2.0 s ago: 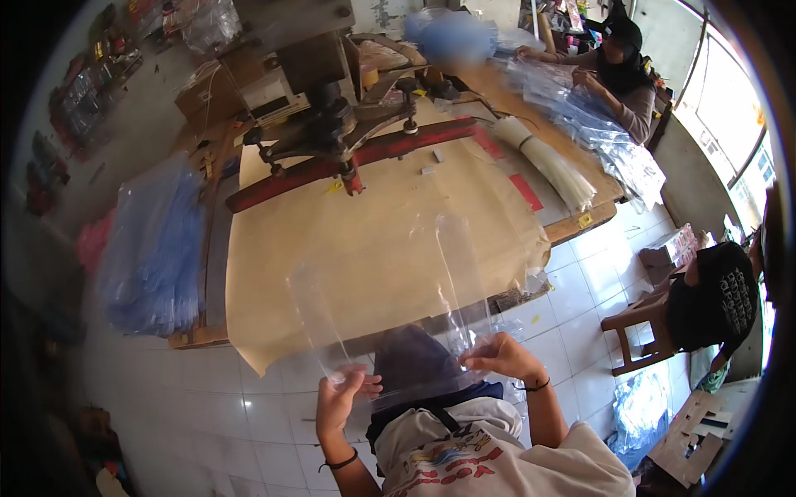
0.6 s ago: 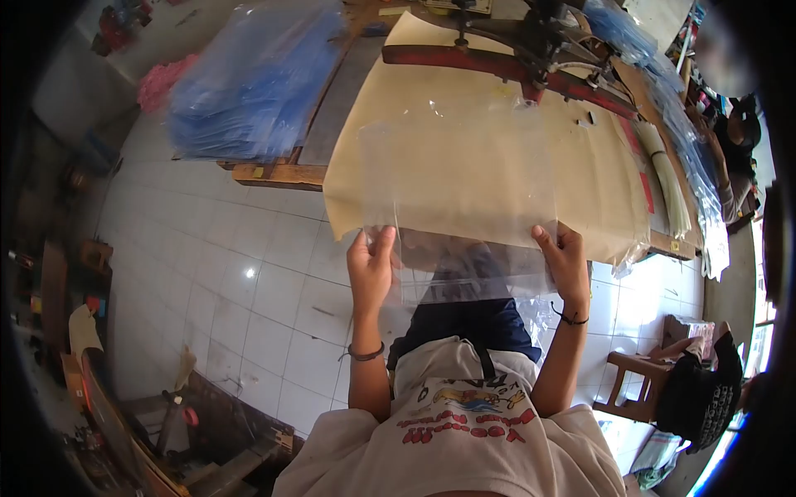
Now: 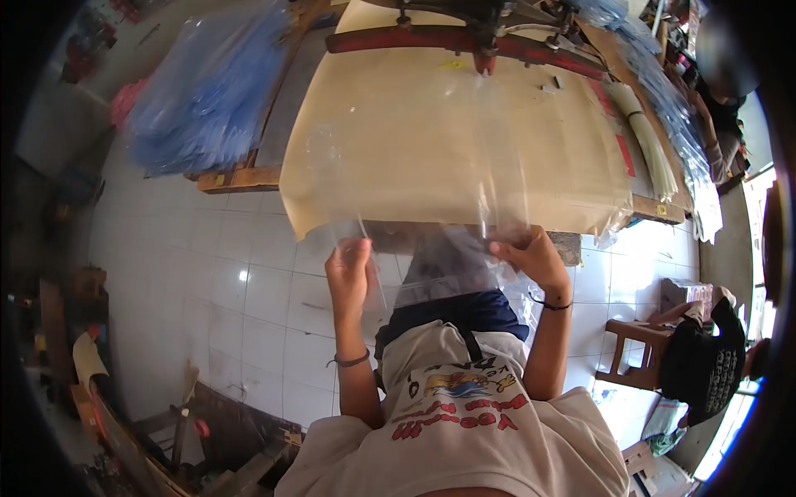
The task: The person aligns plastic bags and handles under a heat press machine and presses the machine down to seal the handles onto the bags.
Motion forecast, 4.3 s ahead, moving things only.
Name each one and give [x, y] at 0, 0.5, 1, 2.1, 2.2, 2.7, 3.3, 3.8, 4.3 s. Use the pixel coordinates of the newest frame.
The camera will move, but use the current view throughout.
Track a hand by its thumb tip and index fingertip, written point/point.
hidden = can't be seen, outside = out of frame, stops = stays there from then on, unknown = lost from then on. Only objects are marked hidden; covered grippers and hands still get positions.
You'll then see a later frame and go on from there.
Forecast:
clear plastic bag: [420, 193] [432, 228] [437, 205] [388, 141] [380, 122] [371, 104] stops
left hand: [364, 239]/[366, 249] [377, 263]/[381, 263] [367, 237]/[365, 213] [354, 250]/[340, 223] [344, 222]/[329, 197] [324, 178]/[319, 173] [312, 179]/[318, 172] [323, 184]/[329, 179] [322, 186]/[325, 179]
right hand: [491, 247]/[492, 237] [505, 228]/[503, 234] [515, 229]/[516, 236] [469, 148]/[475, 109] [468, 150]/[466, 101] [466, 144]/[447, 120] [471, 134]/[458, 123] [482, 138]/[465, 122] [478, 116]/[472, 118]

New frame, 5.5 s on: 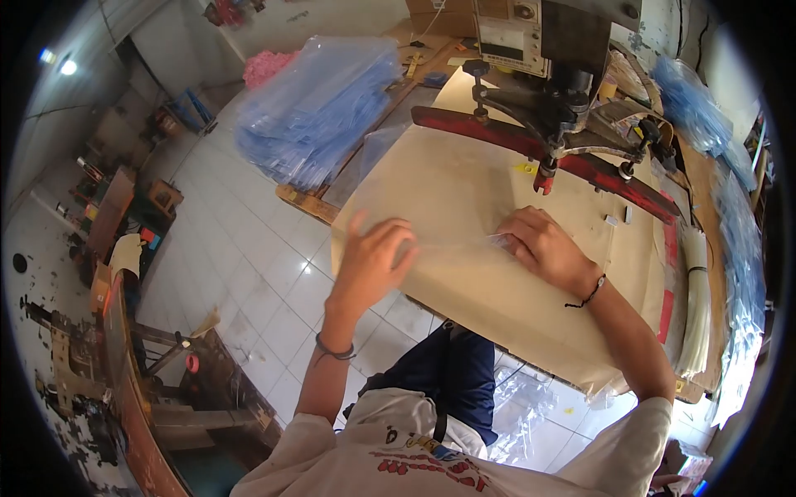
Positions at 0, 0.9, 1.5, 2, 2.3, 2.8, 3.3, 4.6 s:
clear plastic bag: [425, 193] [418, 199] [437, 198] [441, 199] [442, 198] [440, 210] [401, 209] [412, 209]
left hand: [408, 248]/[410, 235] [451, 247]/[468, 232] [486, 267]/[497, 231] [493, 278]/[506, 248] [500, 271]/[504, 247] [510, 263]/[507, 250] [484, 267]/[494, 249] [359, 273]/[369, 257]
right hand: [514, 245]/[504, 235] [508, 245]/[501, 226] [524, 246]/[519, 238] [528, 242]/[516, 237] [529, 238]/[518, 231] [529, 235]/[526, 227] [499, 267]/[488, 240] [508, 278]/[499, 244]

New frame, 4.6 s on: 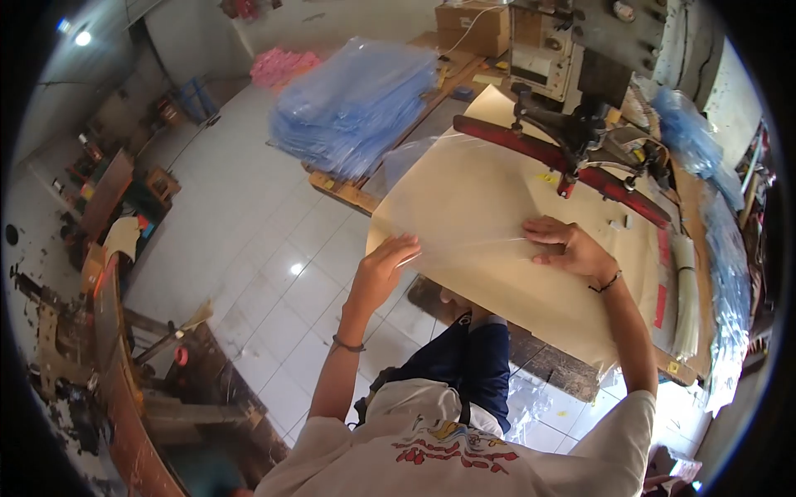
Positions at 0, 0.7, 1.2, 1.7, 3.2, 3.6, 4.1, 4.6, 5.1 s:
clear plastic bag: [460, 201] [480, 290] [493, 282] [500, 270] [488, 293] [488, 288] [489, 290] [481, 290] [458, 302]
left hand: [405, 257]/[417, 242] [330, 172]/[352, 169] [454, 247]/[447, 231] [466, 202]/[455, 211] [434, 237]/[445, 239] [442, 243]/[448, 243] [433, 232]/[438, 244] [427, 247]/[421, 252] [395, 264]/[383, 257]
right hand: [538, 264]/[530, 236] [627, 220]/[635, 158] [577, 274]/[593, 242] [586, 249]/[600, 239] [583, 258]/[574, 247] [580, 254]/[566, 250] [572, 257]/[560, 268] [581, 261]/[565, 264] [553, 297]/[558, 299]

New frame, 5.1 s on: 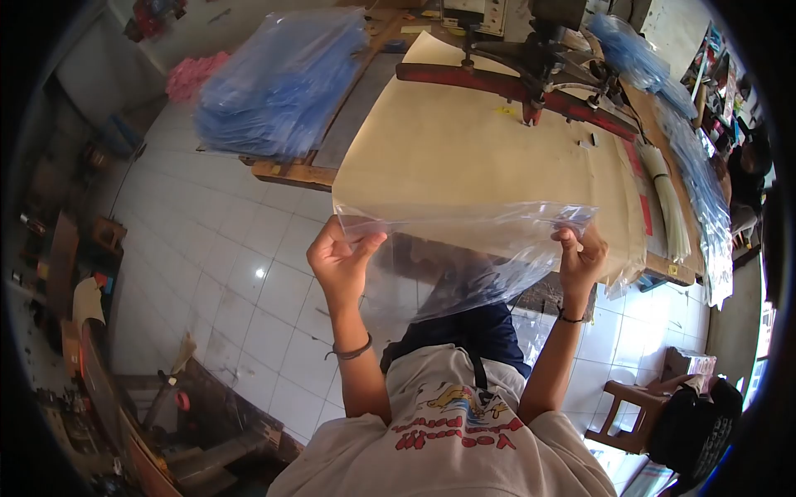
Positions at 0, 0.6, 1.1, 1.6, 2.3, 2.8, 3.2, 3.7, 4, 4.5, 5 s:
clear plastic bag: [460, 255] [467, 283] [459, 294] [460, 289] [469, 288] [492, 230] [489, 231] [485, 234] [490, 226] [484, 221] [491, 230]
left hand: [381, 233]/[363, 228] [386, 264]/[383, 257] [390, 256]/[387, 247] [372, 245]/[382, 258] [382, 229]/[389, 249] [430, 150]/[419, 161] [451, 150]/[451, 132] [460, 181]/[473, 160] [457, 176]/[458, 150] [489, 195]/[485, 160] [465, 188]/[482, 162]
right hand: [556, 225]/[557, 227] [550, 249]/[565, 234] [542, 256]/[537, 246] [537, 253]/[536, 269] [552, 239]/[547, 255] [570, 180]/[571, 176] [560, 185]/[565, 181] [469, 180]/[475, 155] [528, 192]/[552, 165] [526, 196]/[546, 165] [515, 194]/[531, 164]

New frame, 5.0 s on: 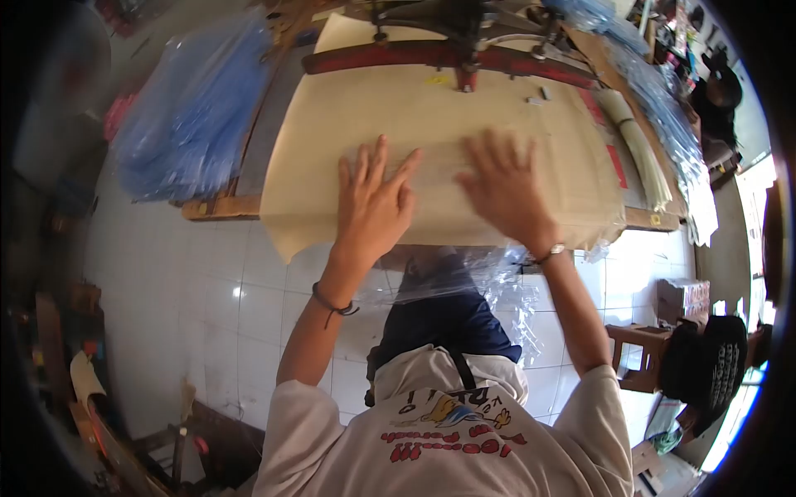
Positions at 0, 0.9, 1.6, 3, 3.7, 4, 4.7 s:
clear plastic bag: [442, 224] [449, 222] [434, 234] [531, 135] [408, 246] [372, 216] [375, 128]
left hand: [401, 183]/[415, 149] [383, 193]/[348, 161] [348, 201]/[328, 183] [473, 367]/[479, 299] [423, 348]/[438, 328] [394, 320]/[392, 297] [320, 187]/[321, 162]
right hand: [462, 177]/[475, 138] [491, 184]/[523, 147] [526, 204]/[549, 169] [544, 297]/[521, 280] [530, 213]/[507, 209] [467, 165]/[457, 146] [487, 112]/[481, 99]

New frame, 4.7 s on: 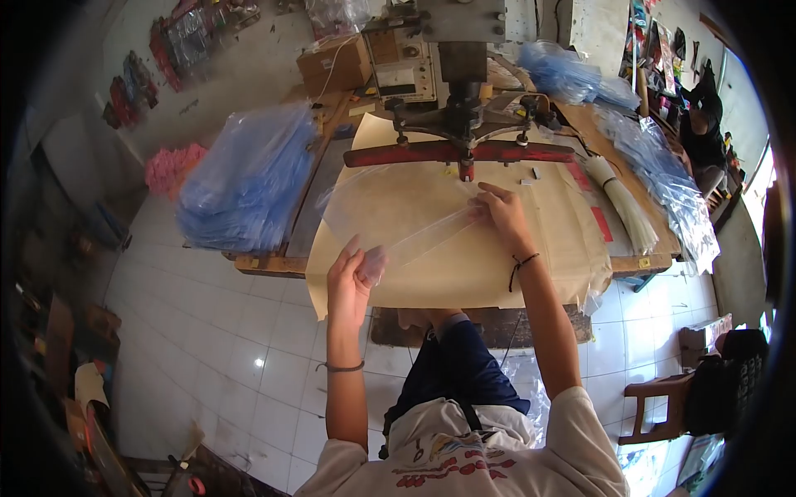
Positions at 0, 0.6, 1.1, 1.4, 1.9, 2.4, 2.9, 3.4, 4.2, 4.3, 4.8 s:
clear plastic bag: [398, 211] [396, 204] [429, 193] [453, 187] [464, 181] [469, 170] [478, 172] [480, 174] [464, 177] [463, 177] [499, 172]
left hand: [357, 252]/[358, 235] [351, 246]/[355, 230] [367, 211]/[372, 203] [384, 193]/[388, 186] [411, 177]/[408, 171] [413, 163]/[415, 165] [436, 189]/[436, 164] [434, 175]/[438, 167] [446, 171]/[443, 178] [446, 172]/[442, 176] [446, 177]/[437, 183]
right hand: [482, 196]/[479, 185] [475, 193]/[466, 187] [501, 190]/[494, 181] [517, 191]/[511, 182] [525, 183]/[528, 176] [518, 174]/[526, 167] [522, 180]/[518, 167] [529, 182]/[518, 168] [515, 185]/[514, 170] [513, 185]/[514, 171] [514, 191]/[522, 170]

